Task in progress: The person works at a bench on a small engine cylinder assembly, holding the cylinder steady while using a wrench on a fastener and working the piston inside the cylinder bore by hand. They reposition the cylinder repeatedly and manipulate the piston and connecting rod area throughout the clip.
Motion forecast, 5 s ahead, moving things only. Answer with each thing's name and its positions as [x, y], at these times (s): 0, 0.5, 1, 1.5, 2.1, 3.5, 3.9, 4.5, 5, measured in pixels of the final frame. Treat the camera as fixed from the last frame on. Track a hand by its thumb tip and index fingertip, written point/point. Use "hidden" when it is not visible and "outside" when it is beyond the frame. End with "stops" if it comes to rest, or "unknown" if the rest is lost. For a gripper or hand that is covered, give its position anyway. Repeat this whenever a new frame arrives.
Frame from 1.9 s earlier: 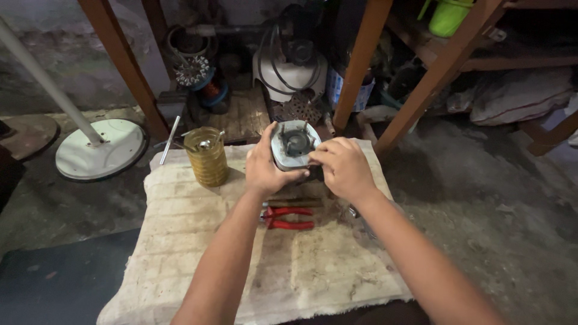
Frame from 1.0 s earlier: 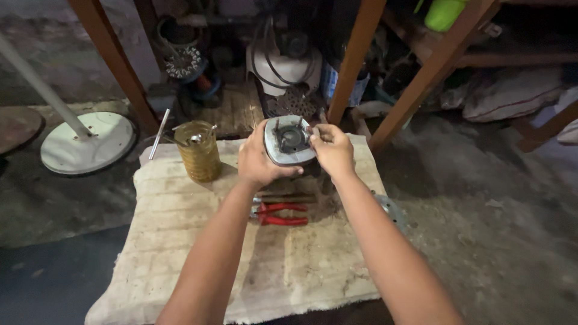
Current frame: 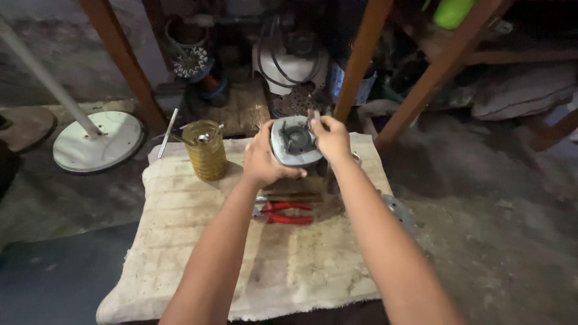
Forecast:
small brown sanding stick: [315, 118] [314, 115] [318, 127] [321, 137] [320, 136] [318, 128] [322, 134] [300, 148] [284, 152]
left hand: [302, 173]/[277, 122] [304, 176]/[278, 125] [304, 174]/[278, 123] [303, 175]/[277, 123] [302, 171]/[276, 120] [303, 172]/[279, 122] [302, 171]/[277, 121] [303, 167]/[278, 119] [294, 153]/[277, 114]
right hand: [313, 120]/[316, 120] [310, 115]/[313, 114] [315, 129]/[315, 128] [319, 140]/[319, 131] [320, 140]/[320, 132] [317, 128]/[317, 127] [321, 137]/[323, 130] [307, 151]/[302, 145] [291, 160]/[289, 153]

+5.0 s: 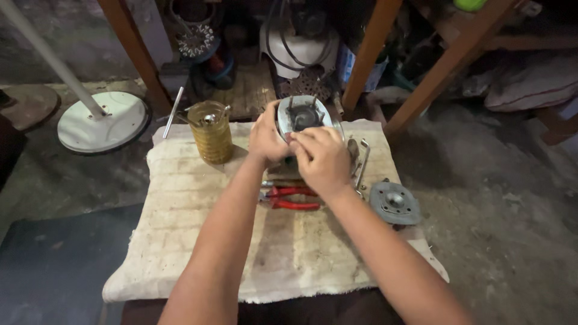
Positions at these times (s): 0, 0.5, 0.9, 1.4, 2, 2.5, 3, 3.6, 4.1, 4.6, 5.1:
small brown sanding stick: [291, 137] [310, 137] [310, 137] [309, 137] [309, 137] [309, 139] [300, 143] [283, 131] [283, 127] [283, 125] [283, 122]
left hand: [300, 139]/[284, 98] [307, 153]/[281, 103] [297, 135]/[281, 98] [298, 140]/[281, 100] [303, 153]/[281, 106] [304, 154]/[281, 107] [303, 155]/[283, 107] [302, 149]/[283, 103] [300, 142]/[283, 103] [306, 152]/[282, 96] [286, 127]/[284, 105]
right hand: [297, 146]/[296, 138] [314, 134]/[316, 133] [292, 139]/[293, 138] [297, 141]/[296, 141] [311, 137]/[313, 139] [315, 138]/[314, 139] [309, 147]/[307, 141] [291, 136]/[291, 125] [284, 123]/[284, 116] [286, 126]/[287, 110] [305, 83]/[302, 98]

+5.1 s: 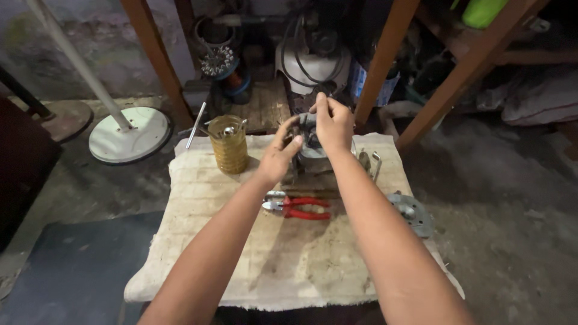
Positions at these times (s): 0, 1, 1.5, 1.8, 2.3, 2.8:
small brown sanding stick: [296, 135] [300, 140] [304, 157] [302, 139] [301, 152] [301, 156]
left hand: [299, 140]/[298, 119] [294, 135]/[290, 119] [326, 170]/[293, 127] [320, 169]/[289, 107] [307, 191]/[290, 124] [307, 194]/[293, 126]
right hand: [317, 99]/[315, 112] [310, 102]/[318, 114] [310, 99]/[315, 111] [328, 99]/[315, 104] [331, 119]/[324, 106] [334, 125]/[328, 112]

